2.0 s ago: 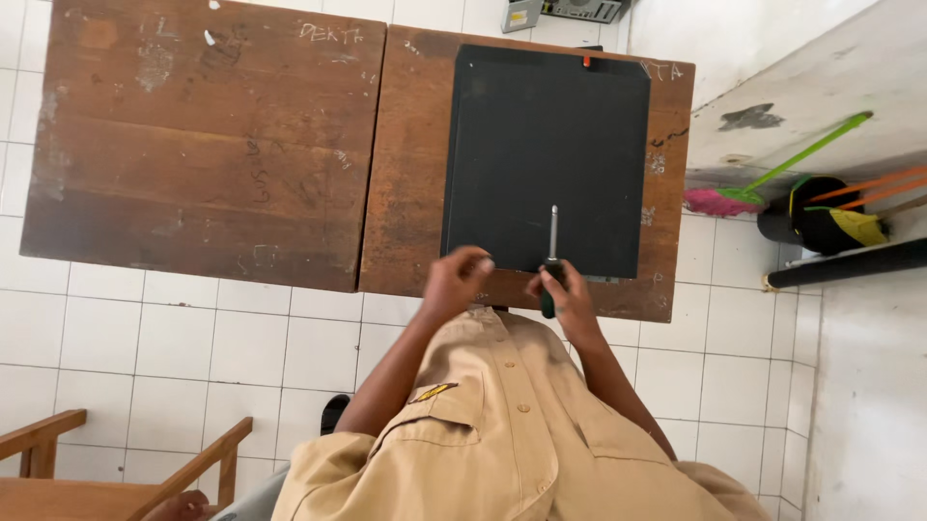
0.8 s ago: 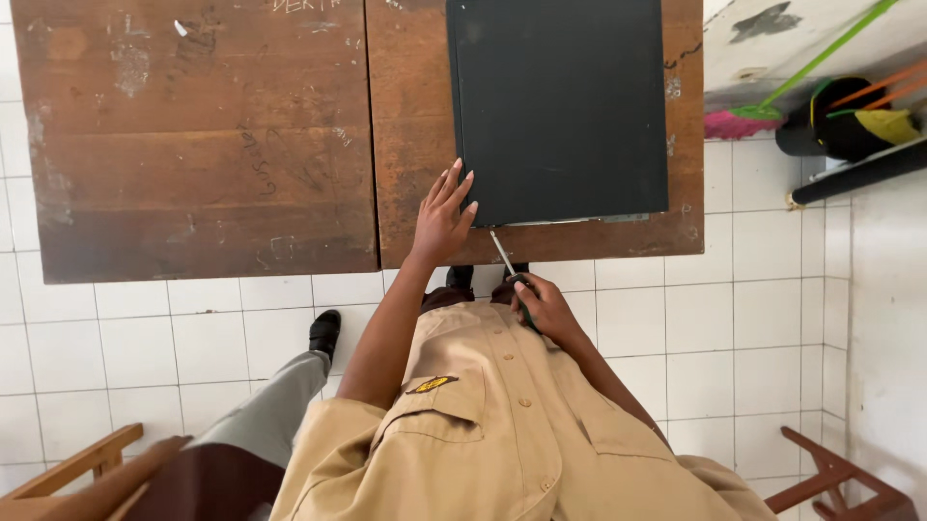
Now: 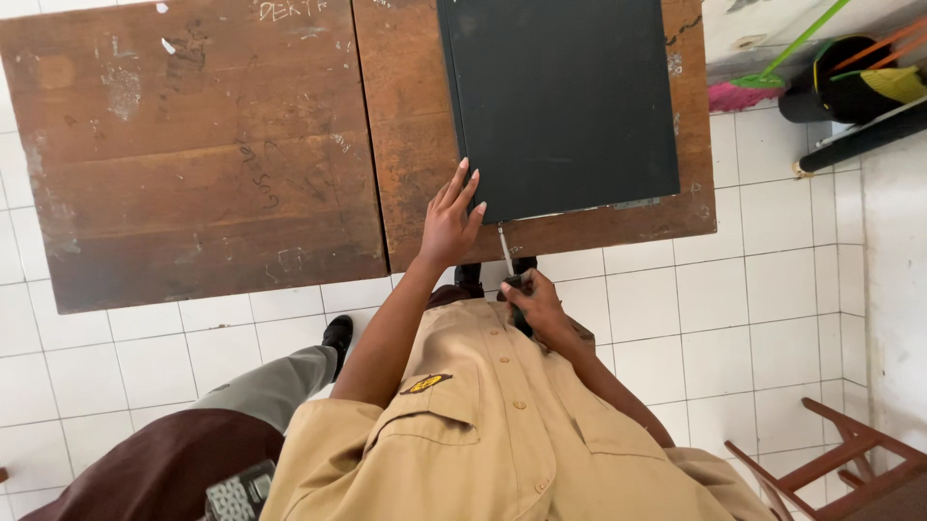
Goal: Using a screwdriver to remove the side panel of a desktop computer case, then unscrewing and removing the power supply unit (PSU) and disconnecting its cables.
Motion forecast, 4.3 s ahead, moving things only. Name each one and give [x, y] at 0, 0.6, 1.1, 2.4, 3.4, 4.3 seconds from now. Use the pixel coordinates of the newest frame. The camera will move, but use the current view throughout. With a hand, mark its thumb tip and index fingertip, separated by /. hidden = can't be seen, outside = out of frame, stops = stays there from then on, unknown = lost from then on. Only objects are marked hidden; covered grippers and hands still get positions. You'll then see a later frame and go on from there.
right hand: [504, 293]/[514, 295] [501, 285]/[507, 284] [502, 288]/[506, 272] [505, 263]/[504, 268] [500, 256]/[494, 259] [496, 253]/[500, 257]

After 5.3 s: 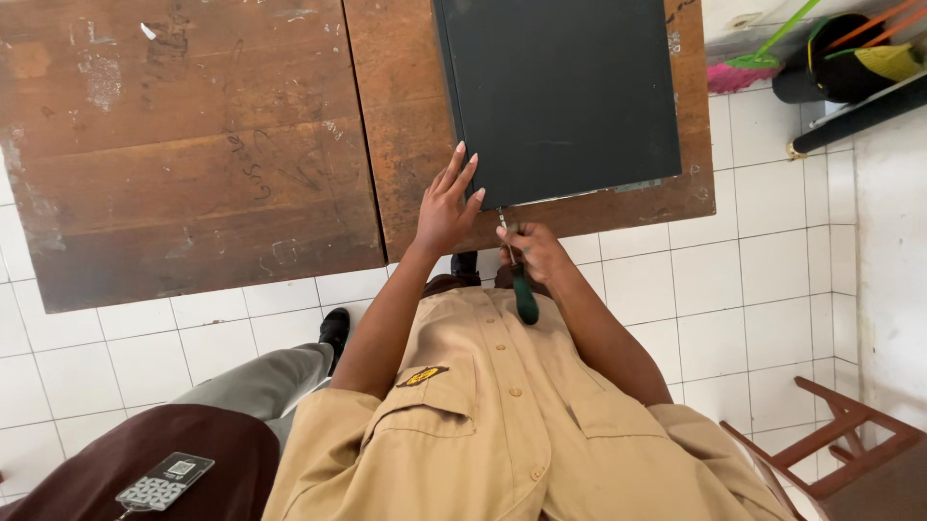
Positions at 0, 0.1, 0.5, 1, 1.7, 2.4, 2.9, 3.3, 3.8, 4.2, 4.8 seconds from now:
green-handled screwdriver: [517, 269] [514, 270] [516, 271] [519, 271] [545, 272] [623, 252] [659, 241] [664, 242] [660, 243] stops
small metal screw: [501, 213] [502, 214] [499, 213] [501, 216] [436, 215] [419, 170] [437, 156] stops
left hand: [485, 197]/[482, 161] [486, 198]/[483, 162] [459, 212]/[458, 217] [503, 211]/[501, 228] [435, 220]/[451, 219] [433, 174]/[420, 166] [497, 237]/[493, 234] [617, 203]/[623, 200] [638, 190]/[645, 189] stops
right hand: [497, 234]/[502, 241] [494, 233]/[501, 238] [493, 234]/[498, 236] [491, 235]/[498, 235] [541, 251]/[533, 251] [619, 276]/[615, 255] [662, 249]/[645, 242] [672, 250]/[652, 244] [667, 250]/[644, 242] [668, 251]/[643, 242] [659, 249]/[640, 254]

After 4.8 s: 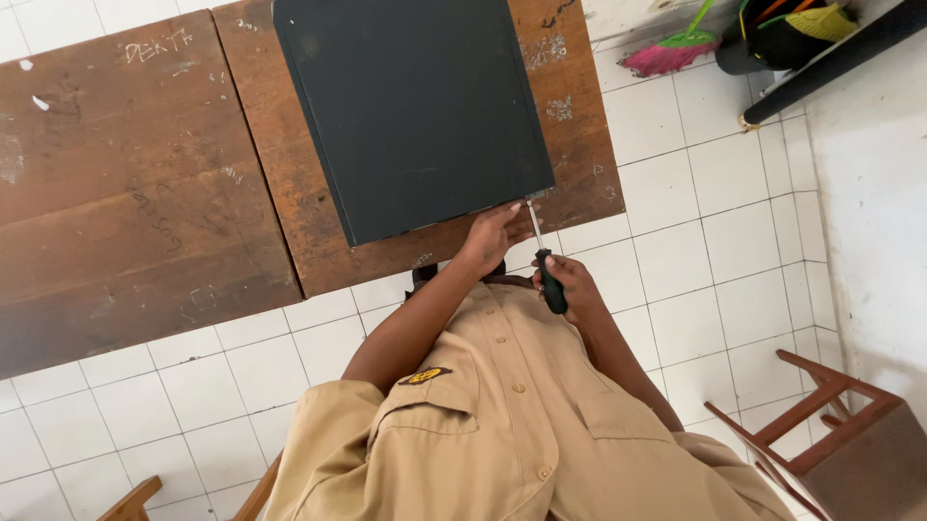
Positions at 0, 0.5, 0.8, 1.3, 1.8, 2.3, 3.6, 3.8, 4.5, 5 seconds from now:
left hand: [518, 212]/[530, 206] [514, 219]/[529, 215] [505, 225]/[522, 218] [517, 219]/[526, 215] [536, 203]/[535, 210] stops
right hand: [547, 265]/[534, 269] [539, 265]/[543, 269] [549, 251]/[543, 265] [539, 261]/[538, 275] [536, 265]/[539, 268] [535, 277]/[543, 272] [532, 266]/[545, 263] [535, 261]/[543, 263] [537, 276]/[537, 272] [535, 273]/[553, 260]

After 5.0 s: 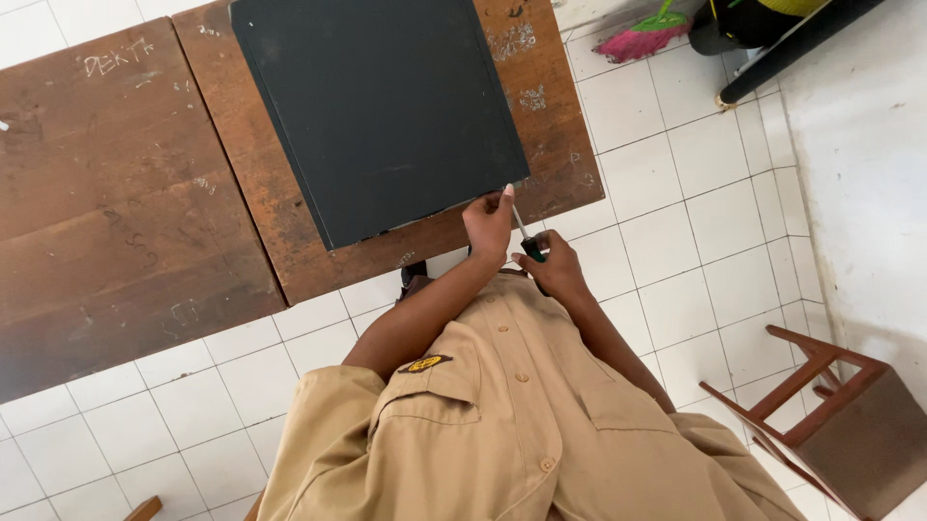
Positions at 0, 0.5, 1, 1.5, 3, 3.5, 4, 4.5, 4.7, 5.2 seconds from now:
green-handled screwdriver: [529, 245] [531, 244] [540, 251] [570, 215] [503, 199] [467, 215] [469, 209] [472, 208] [473, 212] [494, 239]
black side panel: [381, 109] [381, 109] [381, 109] [381, 109] [381, 98] [390, 98] [389, 97] [391, 99] [393, 99] [411, 128]
left hand: [510, 194]/[512, 201] [508, 194]/[517, 196] [501, 201]/[509, 200] [399, 279]/[403, 277] [323, 216]/[299, 199] [376, 255]/[294, 203] [369, 247]/[289, 207] [373, 248]/[290, 206] [374, 246]/[294, 205] [365, 245]/[299, 205]
right hand: [517, 265]/[536, 250] [524, 268]/[540, 262] [535, 277]/[550, 271] [565, 240]/[575, 234] [481, 196]/[483, 208] [441, 214]/[453, 221] [441, 205]/[458, 199] [447, 210]/[462, 198] [447, 210]/[460, 197] [470, 241]/[481, 227]

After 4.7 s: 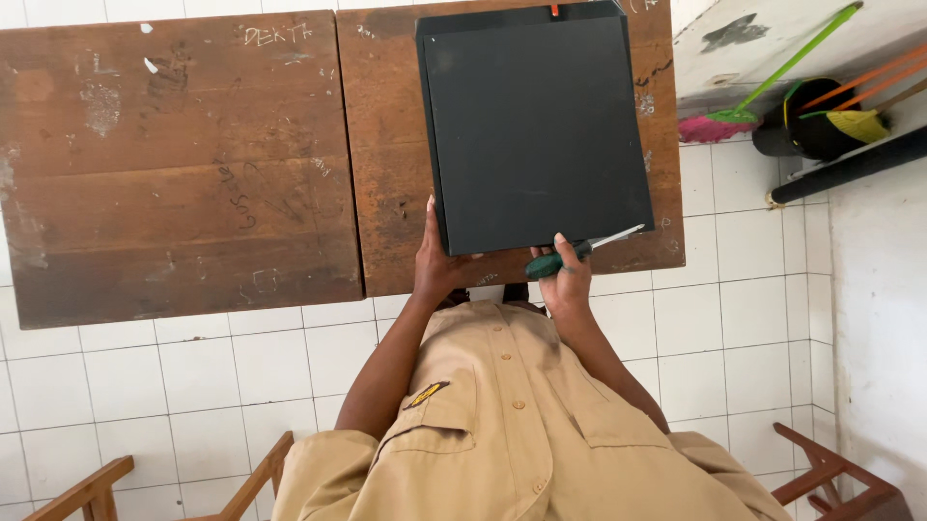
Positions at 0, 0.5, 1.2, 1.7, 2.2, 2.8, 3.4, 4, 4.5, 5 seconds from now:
green-handled screwdriver: [582, 250] [591, 280] [600, 282] [644, 307] [489, 331] [426, 293] [526, 187] [582, 176] [588, 179] [602, 176]
black side panel: [539, 133] [542, 162] [544, 165] [577, 161] [354, 174] [290, 201] [232, 198] [248, 179] [252, 173] [252, 173]
left hand: [487, 261]/[429, 207] [475, 258]/[435, 207] [436, 272]/[410, 224] [455, 269]/[416, 213] [318, 291]/[355, 217] [267, 296]/[266, 279] [200, 248]/[182, 237] [202, 225]/[160, 218] [291, 195]/[283, 180] [398, 217]/[395, 215]
right hand: [559, 243]/[570, 234] [568, 276]/[579, 265] [576, 277]/[583, 264] [610, 309]/[629, 293] [477, 336]/[458, 293] [410, 279]/[384, 277] [507, 193]/[502, 168] [552, 181]/[555, 171] [560, 178]/[560, 172] [576, 181]/[577, 176]

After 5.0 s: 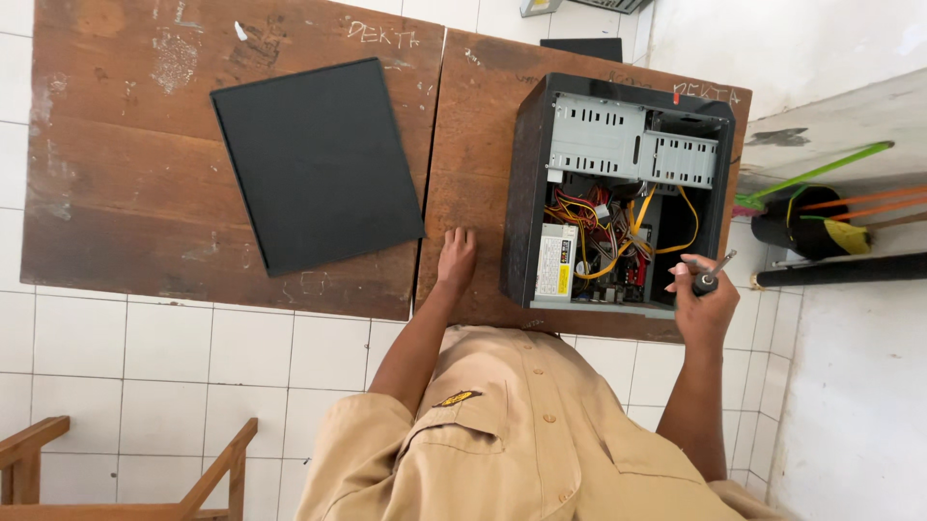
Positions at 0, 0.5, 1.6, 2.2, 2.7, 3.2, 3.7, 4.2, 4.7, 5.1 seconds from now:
green-handled screwdriver: [711, 275] [702, 265] [706, 286] [745, 304] [749, 286] [720, 286] [729, 267] [727, 307] [586, 353] [578, 358]
black desktop computer case: [623, 195] [623, 195] [623, 195] [623, 195] [630, 200] [628, 201] [639, 192] [647, 197] [652, 211] [652, 211]
small metal screw: [459, 237] hidden [343, 180] stops
left hand: [472, 249]/[471, 248] [407, 216]/[409, 214] [336, 235]/[328, 227] [512, 262]/[511, 249] [567, 261]/[541, 233] [569, 253]/[547, 227] [575, 251]/[553, 223] [556, 246]/[536, 220] [564, 259]/[552, 216] [566, 266]/[555, 218]
right hand: [683, 272]/[684, 266] [676, 265]/[677, 257] [676, 293]/[694, 294] [730, 317]/[738, 310] [733, 285]/[732, 296] [700, 285]/[706, 300] [711, 265]/[718, 277] [711, 302]/[724, 306] [580, 369]/[577, 371] [569, 368]/[565, 377]

